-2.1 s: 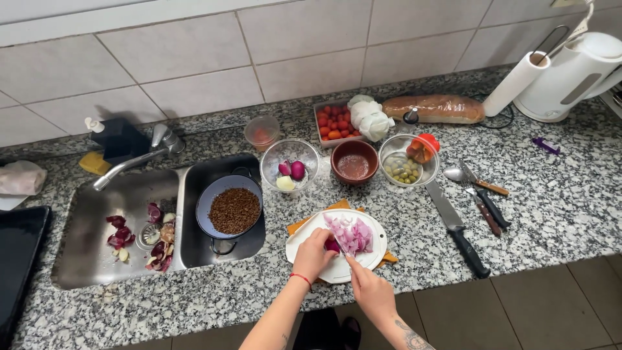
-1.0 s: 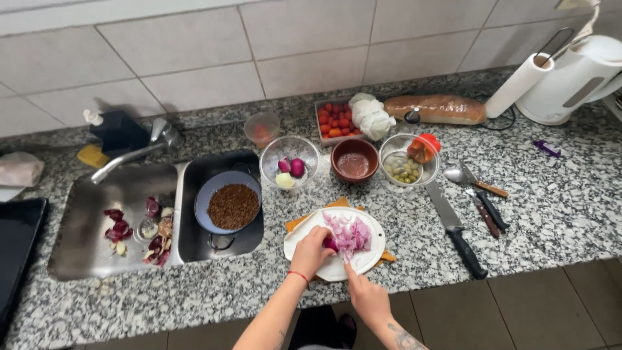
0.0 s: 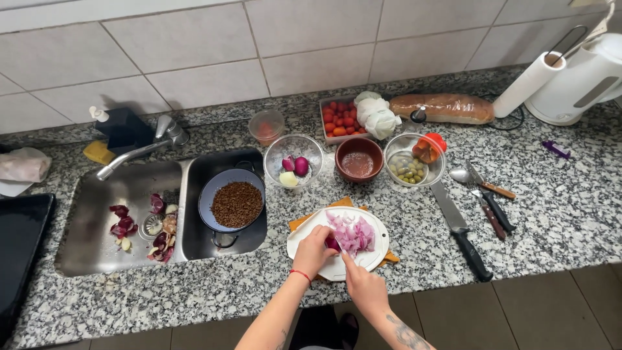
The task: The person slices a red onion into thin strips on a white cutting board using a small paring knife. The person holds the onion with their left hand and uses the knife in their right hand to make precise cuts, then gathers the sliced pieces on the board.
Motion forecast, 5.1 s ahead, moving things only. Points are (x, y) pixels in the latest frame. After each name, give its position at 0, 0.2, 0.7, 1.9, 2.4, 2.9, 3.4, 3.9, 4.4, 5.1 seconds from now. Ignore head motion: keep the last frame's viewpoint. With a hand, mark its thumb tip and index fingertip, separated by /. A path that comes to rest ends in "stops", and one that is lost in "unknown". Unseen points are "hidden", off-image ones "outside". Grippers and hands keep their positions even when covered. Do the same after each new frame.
small paring knife: (342, 250) (342, 250) (346, 256) (343, 252) (346, 255) (343, 254) (340, 249) (345, 263) (344, 255) (337, 247)
right hand: (349, 270)/(345, 254) (348, 271)/(345, 253) (354, 277)/(350, 260) (349, 274)/(345, 256) (353, 277)/(350, 259) (351, 275)/(347, 257) (344, 267)/(341, 252) (352, 285)/(349, 266) (351, 276)/(348, 259) (343, 265)/(340, 250)

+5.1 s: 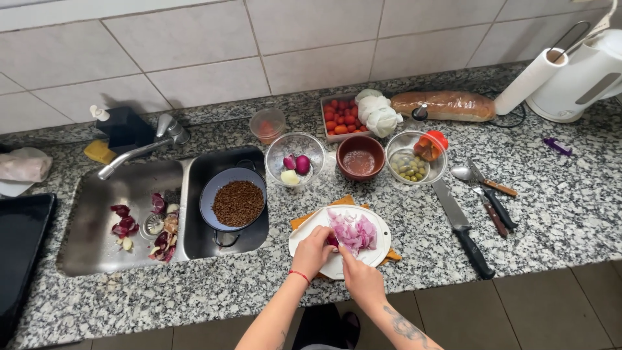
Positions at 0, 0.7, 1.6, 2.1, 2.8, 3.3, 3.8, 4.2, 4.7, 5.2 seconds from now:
small paring knife: (339, 245) (345, 258) (339, 246) (343, 254) (347, 254) (337, 245) (342, 253) (346, 265) (344, 254) (338, 247)
right hand: (345, 263)/(342, 248) (353, 279)/(346, 260) (346, 264)/(342, 247) (350, 276)/(346, 258) (353, 274)/(351, 255) (345, 265)/(341, 247) (350, 274)/(345, 256) (359, 288)/(349, 267) (352, 276)/(348, 257) (345, 267)/(340, 250)

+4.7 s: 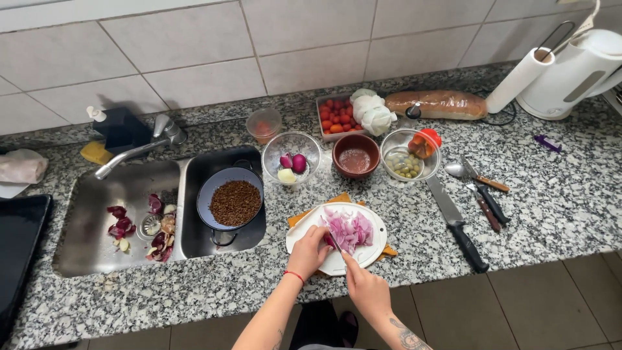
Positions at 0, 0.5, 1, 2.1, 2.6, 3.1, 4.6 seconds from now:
right hand: (349, 272)/(345, 253) (342, 263)/(337, 246) (347, 271)/(341, 252) (345, 271)/(341, 251) (343, 267)/(335, 246) (345, 275)/(338, 252) (359, 280)/(355, 262)

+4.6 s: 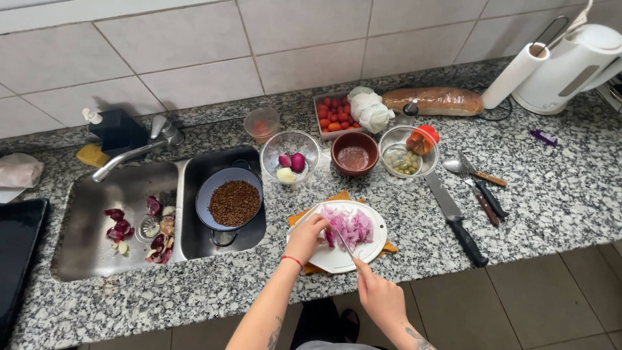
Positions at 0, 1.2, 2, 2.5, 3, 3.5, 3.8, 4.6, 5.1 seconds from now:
small paring knife: (351, 255) (344, 257) (336, 247) (335, 250) (349, 268) (338, 251) (337, 250) (334, 249) (345, 264)
left hand: (321, 240)/(329, 233) (323, 238)/(329, 237) (328, 234)/(328, 239) (325, 235)/(329, 240) stops
right hand: (360, 277)/(356, 260) (354, 276)/(349, 260) (345, 267)/(339, 250) (348, 273)/(338, 251) (363, 290)/(354, 271) (349, 273)/(341, 255) (352, 276)/(339, 255) (346, 272)/(335, 251) (363, 287)/(351, 269)

